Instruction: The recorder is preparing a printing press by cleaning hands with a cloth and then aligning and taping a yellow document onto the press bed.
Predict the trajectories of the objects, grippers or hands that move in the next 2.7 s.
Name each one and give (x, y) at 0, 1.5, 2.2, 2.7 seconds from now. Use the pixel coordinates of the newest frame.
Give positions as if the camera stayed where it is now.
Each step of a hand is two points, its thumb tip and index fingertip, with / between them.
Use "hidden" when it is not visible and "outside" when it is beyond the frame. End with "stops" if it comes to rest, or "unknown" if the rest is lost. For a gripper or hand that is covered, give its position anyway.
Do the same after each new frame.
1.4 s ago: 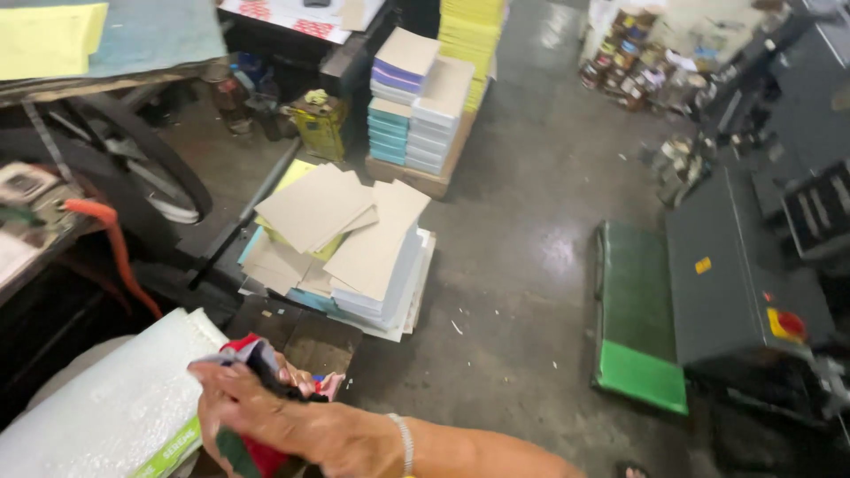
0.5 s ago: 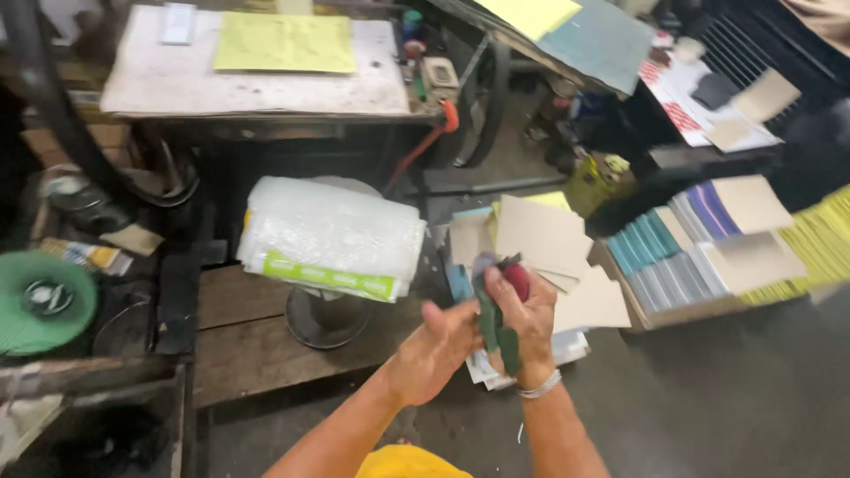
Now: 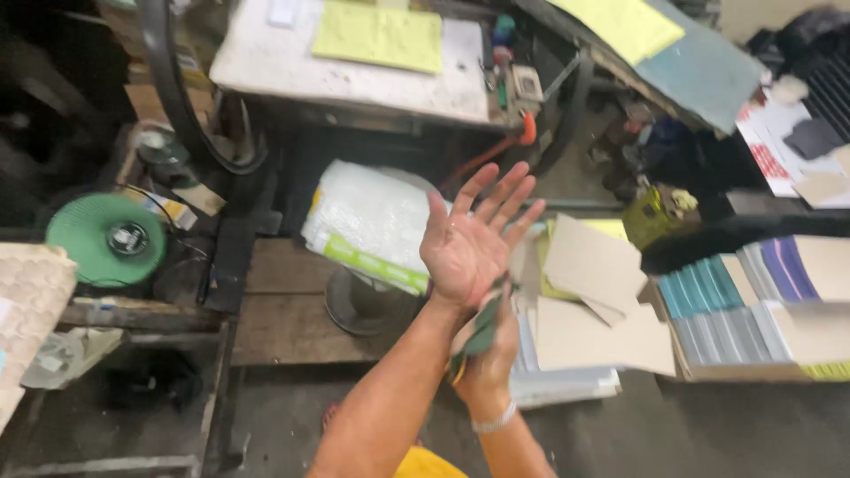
multicolored cloth rag: (478, 332) (529, 225) (515, 143) (484, 130)
white plastic-wrapped cushion with green stripe: (372, 226) (433, 215) (438, 173) (421, 173)
left hand: (422, 195)/(498, 164) (391, 226)/(360, 184) (415, 208)/(381, 157) (381, 203)/(372, 149)
right hand: (508, 298)/(495, 267) (549, 201)/(530, 207) (491, 112)/(517, 121) (458, 108)/(484, 113)

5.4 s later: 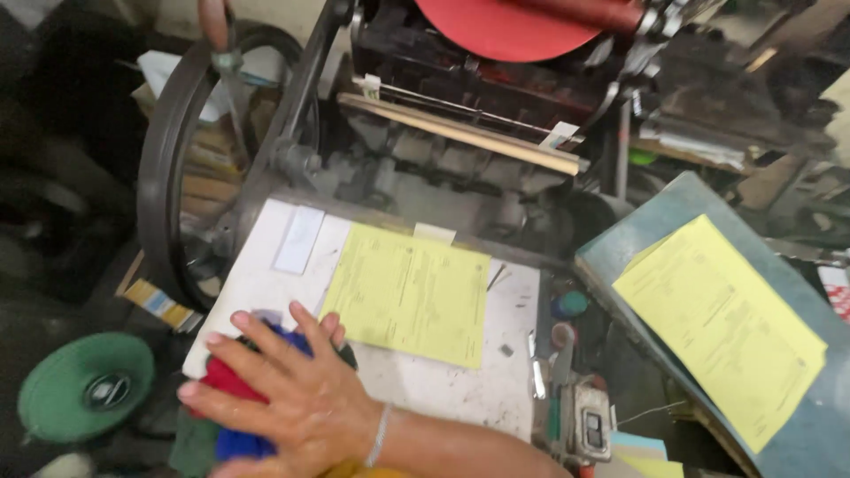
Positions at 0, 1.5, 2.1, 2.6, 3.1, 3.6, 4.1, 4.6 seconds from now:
multicolored cloth rag: (252, 385) (214, 407) outside (239, 387) (278, 365) (278, 393) (268, 436) (232, 332)
left hand: (277, 460)/(283, 433) (245, 418)/(242, 398) outside/(366, 459) (198, 435)/(214, 383) (276, 363)/(284, 353) (263, 386)/(279, 367) (288, 444)/(295, 423) (247, 360)/(220, 342)
right hand: (236, 424)/(213, 379) outside/(210, 444) (196, 311)/(190, 280) outside/(171, 419) (325, 433)/(301, 379) outside/(283, 439) (283, 422)/(284, 379) (388, 441)/(378, 410)

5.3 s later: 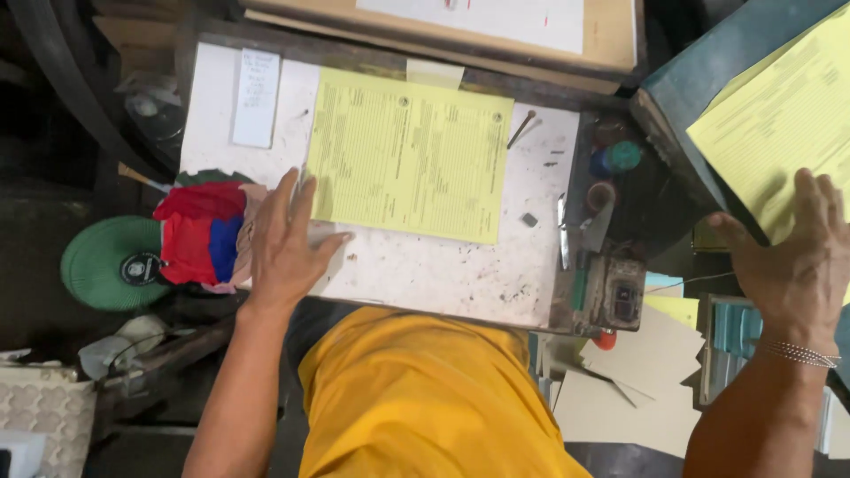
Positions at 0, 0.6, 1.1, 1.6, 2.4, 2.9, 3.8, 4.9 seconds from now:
yellow printed form: (409, 155) (409, 155) (409, 155) (422, 220) (453, 223) (442, 229) (466, 199) (469, 194)
torn yellow paper strip: hidden hidden hidden hidden hidden hidden (392, 122) (403, 101)
left hand: (341, 237)/(305, 182) (334, 227)/(322, 190) (311, 217)/(314, 195) (412, 337)/(421, 316) (377, 138)/(387, 112) (384, 143)/(392, 110) (363, 139)/(374, 104) (377, 166)/(393, 121)
right hand: (708, 229)/(812, 187) (564, 268)/(569, 252) (470, 294)/(471, 282) (520, 226)/(508, 212) (509, 200)/(513, 187) (526, 185)/(531, 189) (538, 196)/(550, 184) (533, 222)/(538, 216)

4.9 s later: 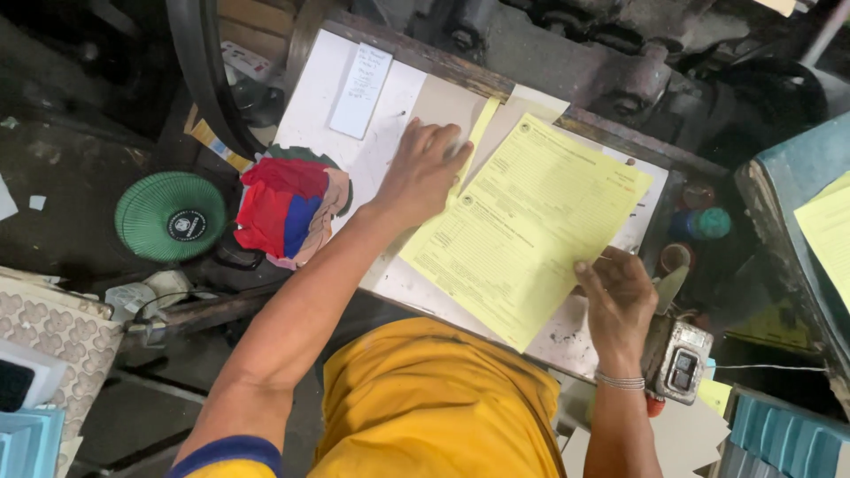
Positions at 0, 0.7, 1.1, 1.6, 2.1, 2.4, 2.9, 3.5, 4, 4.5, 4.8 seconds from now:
yellow printed form: (529, 228) (555, 205) (563, 209) (563, 197) (575, 180) (585, 210) (589, 237) (582, 284) (509, 287) (479, 328) (478, 290)
torn yellow paper strip: (479, 133) (495, 144) (490, 147) (492, 143) (498, 138) (503, 146) (476, 162) hidden hidden hidden hidden
left hand: (443, 188)/(466, 149) (450, 203)/(472, 176) (445, 201)/(470, 168) (449, 200)/(471, 160) (456, 206)/(476, 178) (459, 207)/(480, 176) (466, 213)/(478, 191) (465, 256)/(476, 260) (572, 373)/(560, 315) (527, 269)/(538, 225) (493, 187)/(520, 202)
right hand: (586, 265)/(591, 260) (599, 242)/(613, 234) (576, 272)/(589, 270) (580, 263)/(607, 243) (591, 248)/(618, 229) (564, 289)/(595, 265) (567, 324)/(598, 279) (458, 344)/(470, 332) (589, 299)/(586, 283) (577, 377)/(502, 252) (597, 426)/(534, 262)

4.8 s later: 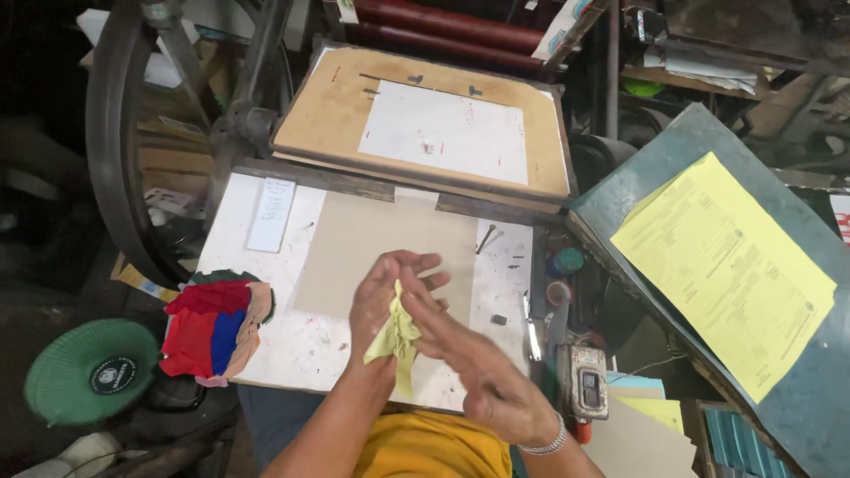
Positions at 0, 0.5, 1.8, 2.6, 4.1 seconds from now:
yellow printed form: (396, 339) (402, 296) (596, 330) hidden hidden
yellow printed form: (724, 272) (724, 272) (724, 272) (724, 272) (686, 288)
left hand: (390, 256)/(416, 264) (434, 251)/(432, 230) (485, 382)/(517, 316) (344, 335)/(318, 275) (650, 333)/(641, 326)
right hand: (465, 396)/(419, 298) (476, 322)/(469, 279) (595, 308)/(612, 283) (768, 294)/(829, 272) (714, 411)/(720, 385)

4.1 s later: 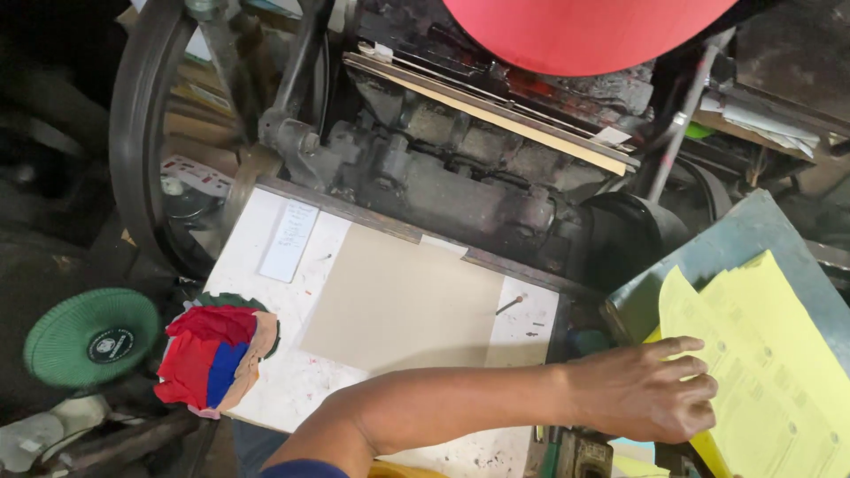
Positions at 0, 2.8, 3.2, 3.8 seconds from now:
yellow printed form: (737, 385) hidden hidden (481, 182)
metal press lever with wooden handle: (219, 40) (202, 94) (169, 98) (73, 259)
left hand: (685, 417)/(676, 408) (215, 32)/outside (147, 28)/outside outside

